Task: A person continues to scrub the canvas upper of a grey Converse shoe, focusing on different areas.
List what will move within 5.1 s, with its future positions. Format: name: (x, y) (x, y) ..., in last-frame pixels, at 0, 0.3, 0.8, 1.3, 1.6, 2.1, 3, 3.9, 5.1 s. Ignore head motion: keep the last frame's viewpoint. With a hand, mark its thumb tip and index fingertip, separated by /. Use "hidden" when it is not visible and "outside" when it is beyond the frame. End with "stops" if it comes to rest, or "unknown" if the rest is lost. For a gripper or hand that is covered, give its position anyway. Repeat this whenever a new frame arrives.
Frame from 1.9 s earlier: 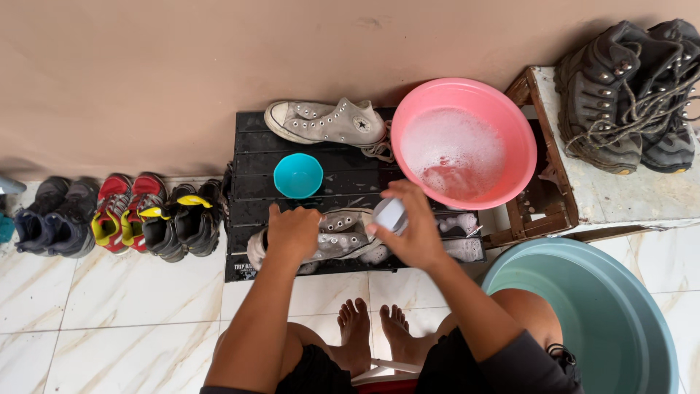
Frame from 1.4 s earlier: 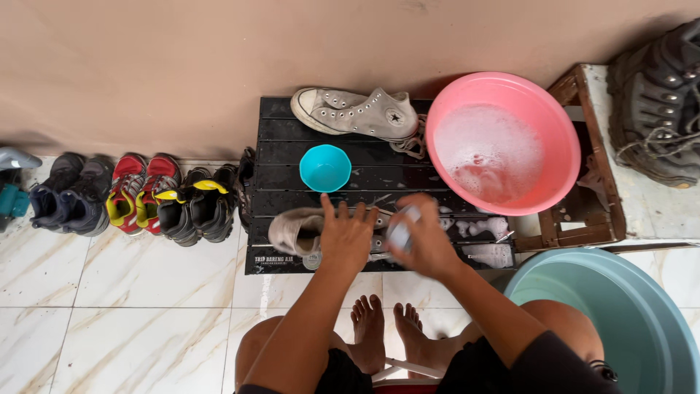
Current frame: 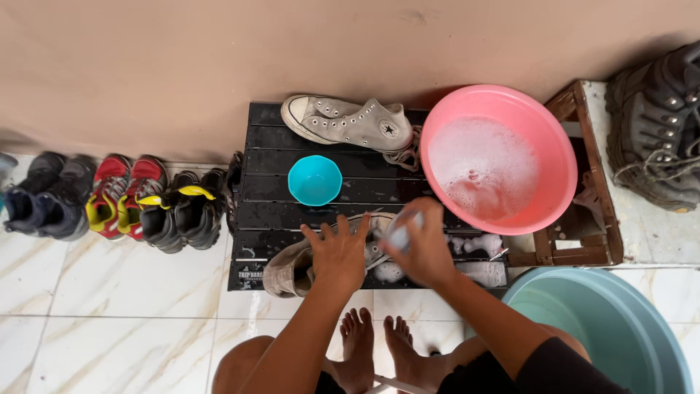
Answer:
white scrub brush: (401, 233) (389, 256) (391, 259) (384, 264) (393, 248) (395, 227) stops
left hand: (351, 258)/(366, 220) (343, 259)/(363, 221) (337, 261)/(362, 221) (335, 259)/(359, 219) (335, 261)/(361, 221) (337, 258)/(361, 222) (340, 253)/(365, 225) (349, 250)/(368, 227) (345, 262)/(365, 222)
right hand: (380, 240)/(397, 226) (370, 270)/(381, 257) (370, 274)/(386, 259) (367, 283)/(372, 267) (377, 260)/(390, 245) (379, 241)/(387, 228) (382, 238)/(389, 219) (382, 233)/(391, 214) (382, 228)/(395, 218)

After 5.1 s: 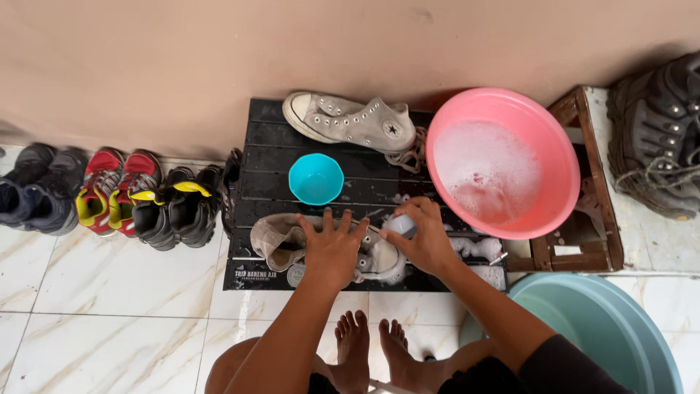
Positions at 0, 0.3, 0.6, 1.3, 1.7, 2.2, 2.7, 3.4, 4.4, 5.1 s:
white scrub brush: (398, 225) (389, 240) (384, 263) (388, 247) (394, 226) (401, 228) (393, 238) (395, 232) (388, 235) (382, 239)
right hand: (382, 231)/(396, 221) (376, 249)/(379, 231) (366, 284)/(365, 258) (377, 264)/(374, 242) (382, 239)/(382, 222) (388, 242)/(388, 224) (384, 251)/(380, 231) (386, 243)/(383, 226) (377, 253)/(378, 216) (367, 254)/(373, 232)

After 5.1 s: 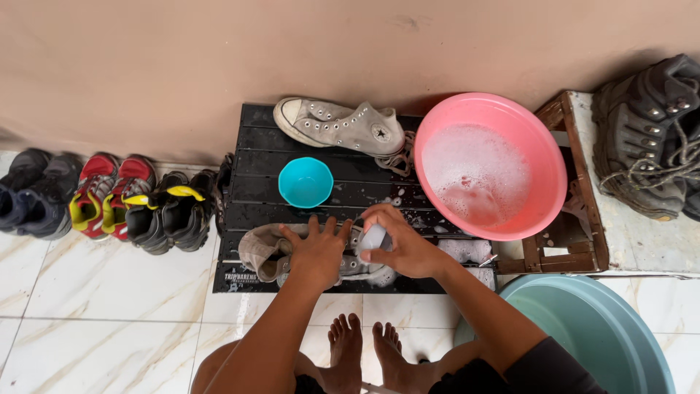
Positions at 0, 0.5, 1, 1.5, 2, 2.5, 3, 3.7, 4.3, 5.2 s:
white scrub brush: (372, 240) (375, 236) (378, 243) (380, 238) (383, 229) (389, 228) (391, 223) (388, 224) (369, 272) (385, 238)
left hand: (330, 276)/(346, 224) (328, 273)/(345, 224) (321, 273)/(342, 226) (326, 266)/(343, 219) (330, 273)/(343, 221) (325, 269)/(343, 222) (322, 263)/(345, 220) (319, 263)/(345, 221) (329, 274)/(342, 222) (325, 266)/(345, 221)
right hand: (357, 254)/(363, 232) (363, 250)/(368, 232) (367, 255)/(372, 236) (367, 252)/(375, 234) (373, 238)/(384, 223) (379, 237)/(390, 223) (381, 229)/(393, 218) (378, 233)/(390, 220) (366, 288)/(360, 276) (375, 249)/(380, 240)

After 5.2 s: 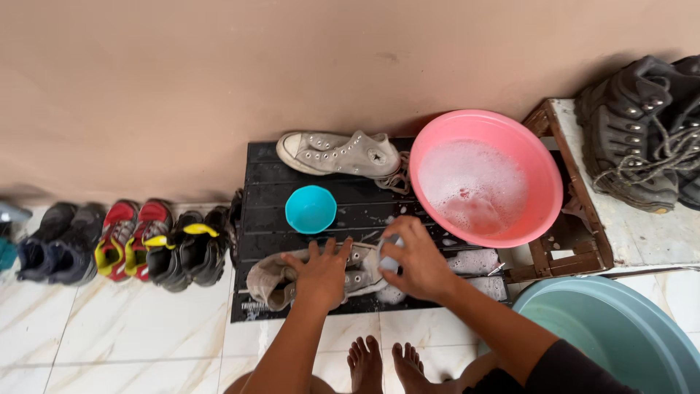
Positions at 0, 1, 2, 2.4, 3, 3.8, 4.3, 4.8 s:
white scrub brush: (389, 256) (377, 301) (390, 261) (380, 304) (389, 278) (395, 254) (407, 265) (387, 281)
right hand: (381, 268)/(385, 258) (369, 323)/(376, 316) (378, 274)/(389, 267) (375, 322)/(382, 321) (378, 296)/(385, 287) (386, 264)/(396, 257) (392, 275)/(410, 268) (371, 281)/(384, 280)

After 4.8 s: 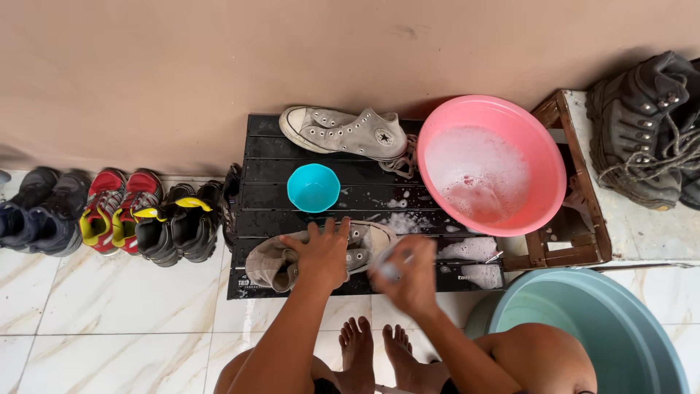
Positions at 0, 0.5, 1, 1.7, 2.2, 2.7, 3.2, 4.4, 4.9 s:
grey canvas high-top sneaker: (319, 255) (321, 255) (318, 256) (312, 253) (313, 252) (313, 247) (351, 268) (357, 241) (358, 227)
white scrub brush: (388, 264) (378, 275) (372, 279) (424, 239) (391, 258) (389, 259) (435, 256) (422, 264) (469, 191)
small turquoise bowl: (313, 188) (313, 188) (313, 188) (313, 188) (313, 188) (313, 188) (313, 188) (304, 165) (296, 161)
left hand: (337, 272)/(346, 217) (344, 273)/(346, 217) (343, 275)/(345, 218) (320, 271)/(343, 226) (354, 293)/(346, 230) (330, 269)/(352, 233) (380, 282)/(391, 275) (375, 266)/(391, 259) (359, 261)/(384, 239)
right hand: (372, 263)/(386, 262) (365, 278)/(375, 275) (358, 287)/(369, 284) (408, 241)/(441, 215) (384, 283)/(388, 229) (375, 267)/(389, 233) (418, 268)/(436, 220) (404, 280)/(421, 233) (449, 200)/(476, 179)

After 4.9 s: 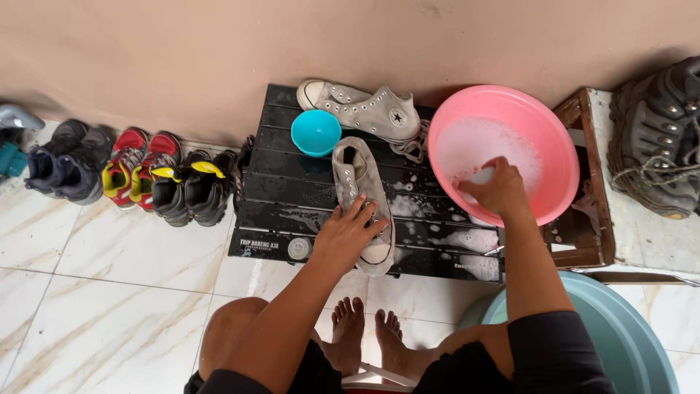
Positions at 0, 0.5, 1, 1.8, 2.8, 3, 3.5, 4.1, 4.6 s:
white scrub brush: (479, 182) (406, 222) (376, 260) (391, 250) (398, 239) (380, 252) (381, 254) (398, 240) (400, 244)
left hand: (359, 237)/(387, 218) (357, 253)/(380, 210) (357, 264)/(389, 216) (352, 264)/(383, 218) (350, 264)/(380, 218) (352, 267)/(381, 219) (351, 265)/(381, 219) (347, 261)/(380, 219) (345, 256)/(380, 218)
right hand: (457, 188)/(488, 171) (384, 233)/(408, 199) (347, 274)/(377, 254) (367, 251)/(400, 239) (377, 242)/(408, 235) (358, 260)/(388, 249) (357, 262)/(388, 254) (377, 245)/(407, 244) (376, 248)/(406, 248)

